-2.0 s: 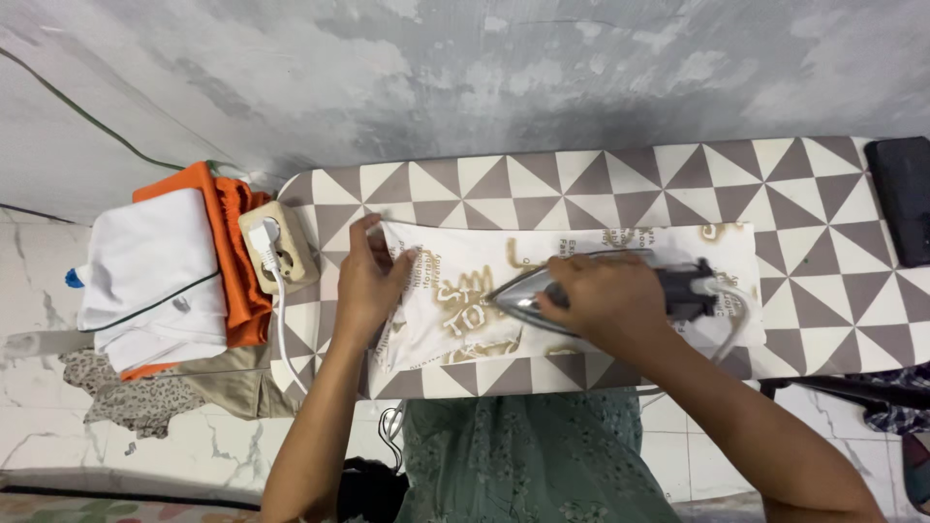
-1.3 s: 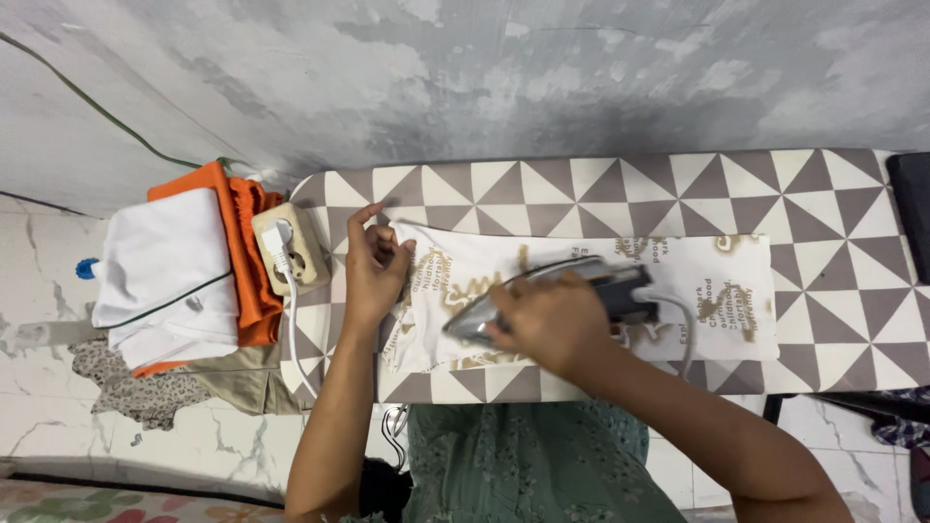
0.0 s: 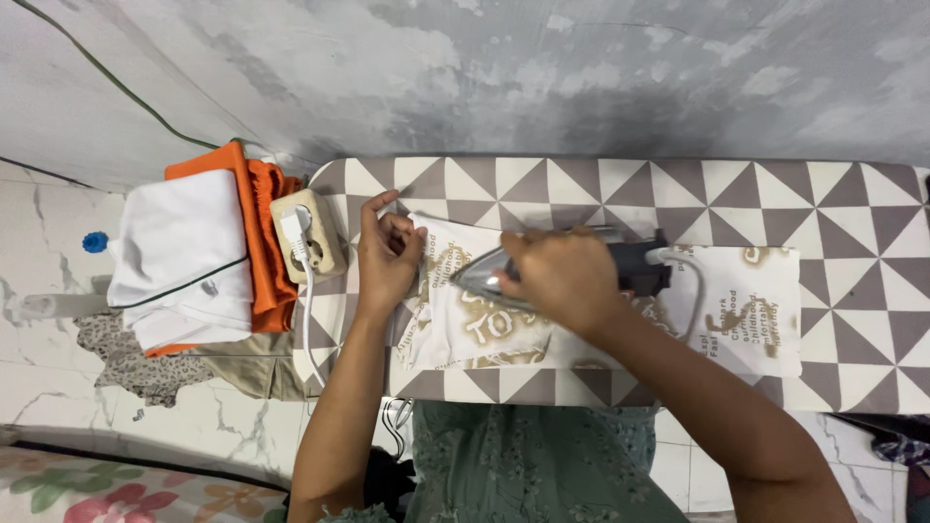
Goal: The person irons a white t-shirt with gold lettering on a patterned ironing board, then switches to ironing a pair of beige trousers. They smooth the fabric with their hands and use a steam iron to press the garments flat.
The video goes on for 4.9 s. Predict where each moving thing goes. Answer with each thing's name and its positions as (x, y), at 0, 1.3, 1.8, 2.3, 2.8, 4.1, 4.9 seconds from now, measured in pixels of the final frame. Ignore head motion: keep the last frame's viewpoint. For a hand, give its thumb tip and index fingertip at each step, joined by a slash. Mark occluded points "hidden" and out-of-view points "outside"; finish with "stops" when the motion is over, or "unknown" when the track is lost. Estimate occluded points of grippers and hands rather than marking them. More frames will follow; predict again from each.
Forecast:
grey steam iron: (559, 270) (538, 269) (531, 269) (510, 297) (518, 302) (511, 331) (836, 302)
left hand: (423, 232)/(397, 196) (420, 231)/(392, 195) (422, 231)/(392, 195) (421, 230)/(392, 195) (422, 227)/(394, 193) (423, 223)/(393, 190) (524, 287)/(512, 225)
right hand: (498, 277)/(522, 257) (477, 291)/(495, 263) (468, 281)/(495, 259) (454, 349)/(469, 319) (467, 348)/(475, 319) (457, 364)/(472, 346) (907, 286)/(921, 302)

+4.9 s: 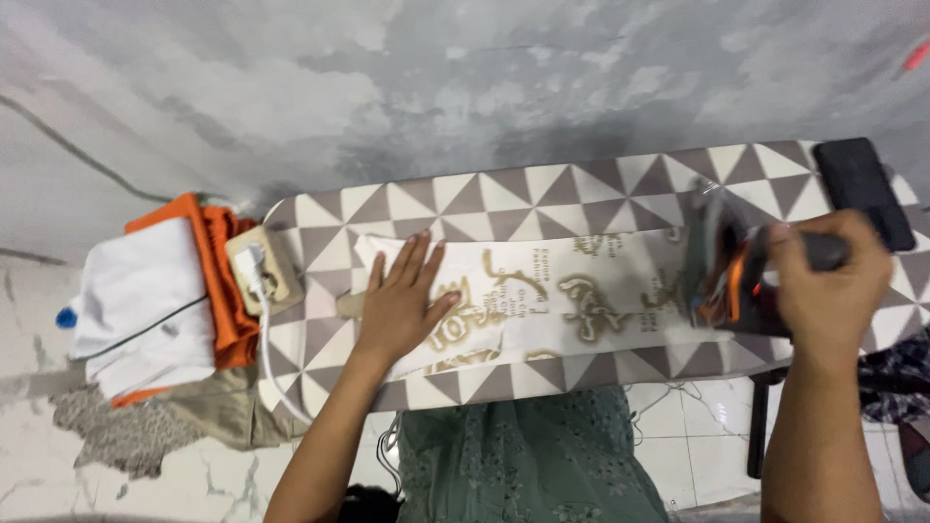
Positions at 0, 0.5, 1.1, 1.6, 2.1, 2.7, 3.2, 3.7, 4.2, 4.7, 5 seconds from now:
grey steam iron: (734, 264) (889, 247) (861, 271) (861, 271) (861, 271) (861, 271) (861, 271) (861, 271) (742, 274) (625, 273) (545, 219)
white t-shirt with gold lettering: (530, 298) (530, 298) (530, 298) (503, 293) (460, 306) (455, 304) (521, 281) (544, 271) stops
left hand: (459, 296)/(439, 241) (511, 306)/(493, 250) (626, 367)/(615, 294) (580, 278)/(585, 261) (405, 323)/(397, 290) (464, 339)/(437, 287) (489, 286)/(477, 232) (506, 265)/(495, 218) (508, 282)/(484, 224) (518, 306)/(461, 225) (518, 305)/(459, 224)
right hand: (783, 239)/(798, 252) outside (701, 300)/(751, 277) (575, 342)/(590, 304) (542, 365)/(554, 307) (503, 272)/(508, 238) (597, 283)/(606, 271) (907, 334)/outside (728, 282)/(776, 270) (589, 264)/(618, 235) (503, 207)/(534, 179)

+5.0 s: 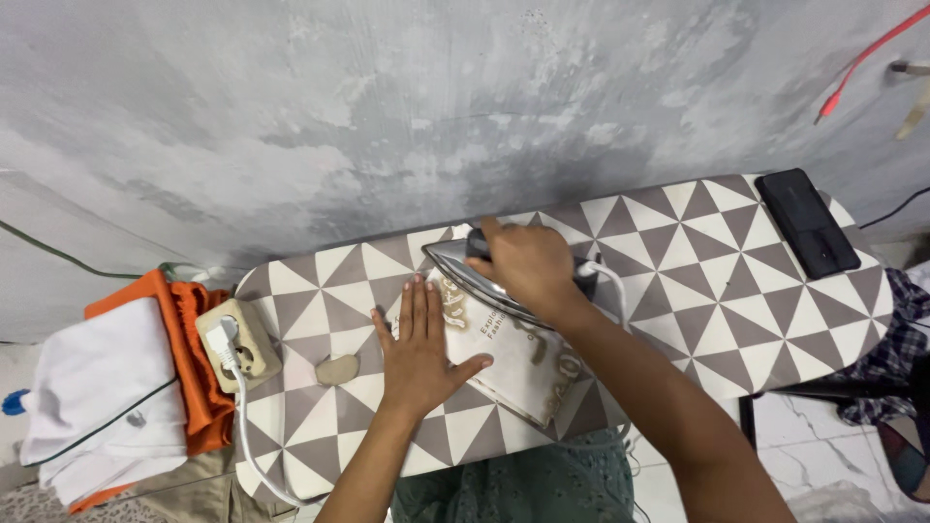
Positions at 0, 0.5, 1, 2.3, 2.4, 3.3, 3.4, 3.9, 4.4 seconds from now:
grey steam iron: (509, 273) (587, 325) (566, 309) (584, 350) (582, 354) (589, 352) (589, 352) (569, 375) (556, 395)
left hand: (492, 360)/(427, 284) (490, 362)/(427, 289) (490, 362)/(424, 290) (413, 319)/(394, 288) (413, 319)/(394, 290) (531, 466)/(528, 422) (540, 474)/(533, 423) (474, 453)/(468, 457) (404, 300)/(385, 282)
right hand: (467, 266)/(494, 236) (551, 320)/(574, 289) (532, 306)/(555, 278) (545, 363)/(569, 325) (546, 372)/(570, 339) (549, 358)/(580, 324) (549, 357)/(579, 323) (528, 391)/(550, 352) (515, 421)/(535, 384)

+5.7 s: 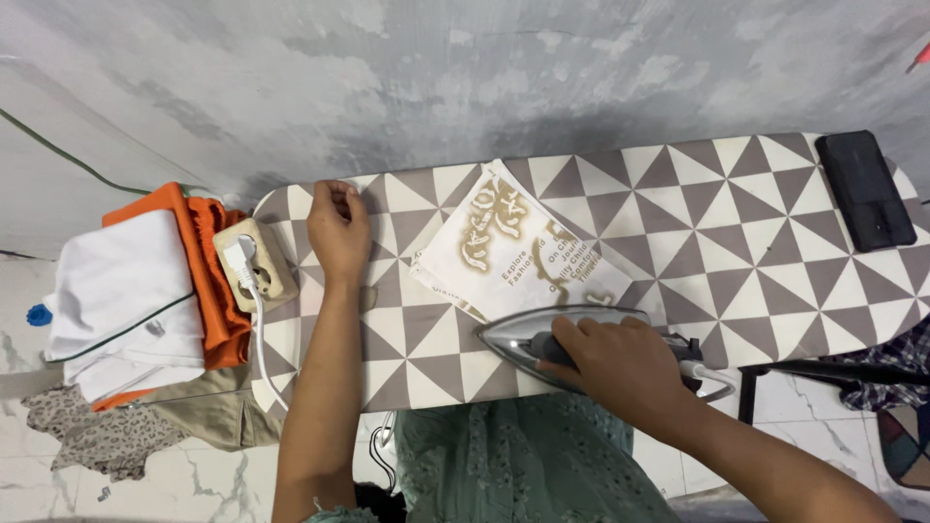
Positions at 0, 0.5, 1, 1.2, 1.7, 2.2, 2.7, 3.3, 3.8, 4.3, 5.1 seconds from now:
grey steam iron: (584, 349) (471, 248) (586, 276) (526, 248) (531, 211) (469, 247) (577, 315) (490, 280) (615, 357) (773, 269) (852, 234)
left hand: (351, 189)/(350, 192) (334, 195)/(337, 189) (352, 196)/(341, 186) (351, 198)/(340, 187) (350, 198)/(341, 187) (327, 194)/(331, 187) (336, 194)/(330, 185) (339, 196)/(329, 186) (347, 195)/(335, 183) (553, 293)/(555, 245) (556, 305)/(558, 259)
right hand: (544, 367)/(564, 331) (427, 249)/(453, 213) (554, 269)/(587, 241) (486, 251)/(512, 214) (493, 193)/(524, 158) (431, 260)/(449, 219) (548, 317)/(569, 288) (453, 285)/(472, 243) (575, 387)/(598, 352) (792, 254)/(806, 261) (881, 321)/(914, 319)

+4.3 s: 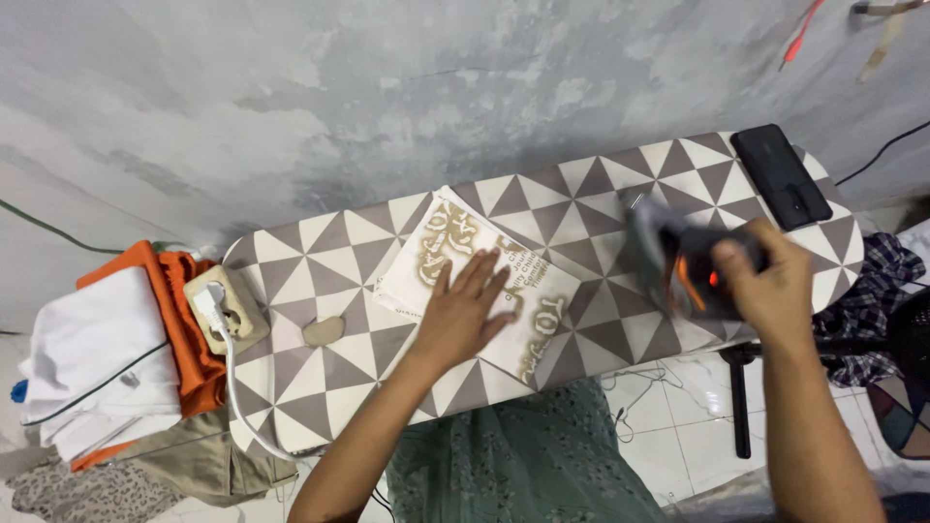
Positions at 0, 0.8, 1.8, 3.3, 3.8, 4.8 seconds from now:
grey steam iron: (695, 264) (750, 225) (750, 225) (614, 290) (539, 212) (565, 278)
white t-shirt with gold lettering: (482, 286) (482, 286) (552, 254) (517, 272) (521, 284) (515, 278)
left hand: (511, 313)/(507, 269) (510, 322)/(507, 280) (441, 209)/(511, 208) (459, 251)/(440, 220) (457, 255)/(438, 225) (439, 248)/(434, 220)
right hand: (708, 249)/(726, 255) (799, 299)/(828, 294) (548, 318)/(538, 308) (586, 268)/(622, 254) (513, 175)/(544, 159) (543, 255)/(571, 235)

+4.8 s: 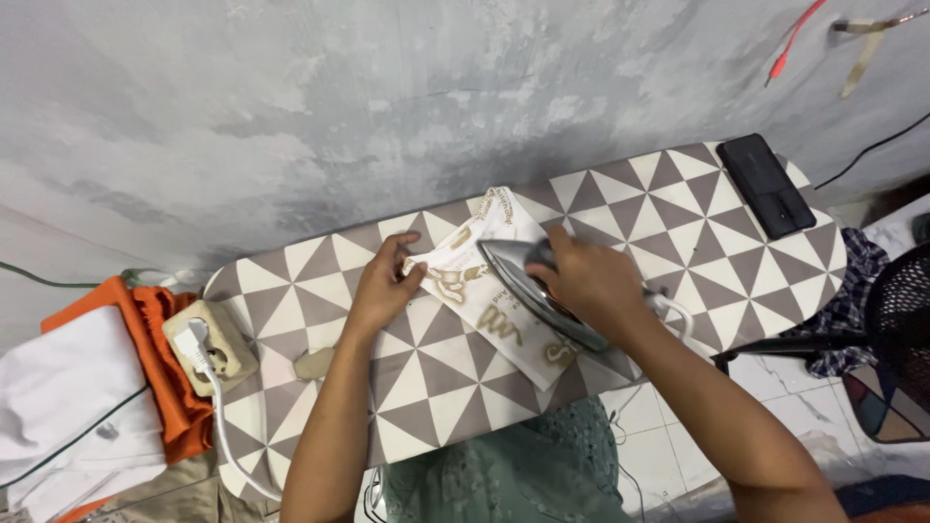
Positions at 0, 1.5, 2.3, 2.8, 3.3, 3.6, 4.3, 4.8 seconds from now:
grey steam iron: (552, 291) (560, 331) (563, 345) (650, 315) (731, 234) (718, 222) stops
white t-shirt with gold lettering: (501, 291) (501, 287) (501, 287) (501, 287) (501, 287) (501, 287) (496, 307) (455, 289)
left hand: (423, 266)/(416, 238) (388, 253)/(374, 229) (353, 238)/(337, 221) (404, 250)/(386, 230) (415, 267)/(405, 234) (406, 257)/(393, 234) (468, 348)/(414, 298) (424, 329)/(406, 279)
right hand: (528, 269)/(555, 247) (525, 326)/(544, 296) (520, 361)/(534, 332) (652, 324)/(658, 297) (820, 254)/(792, 256) (815, 294)/(836, 289) (527, 305)/(508, 246) (483, 274)/(477, 219)

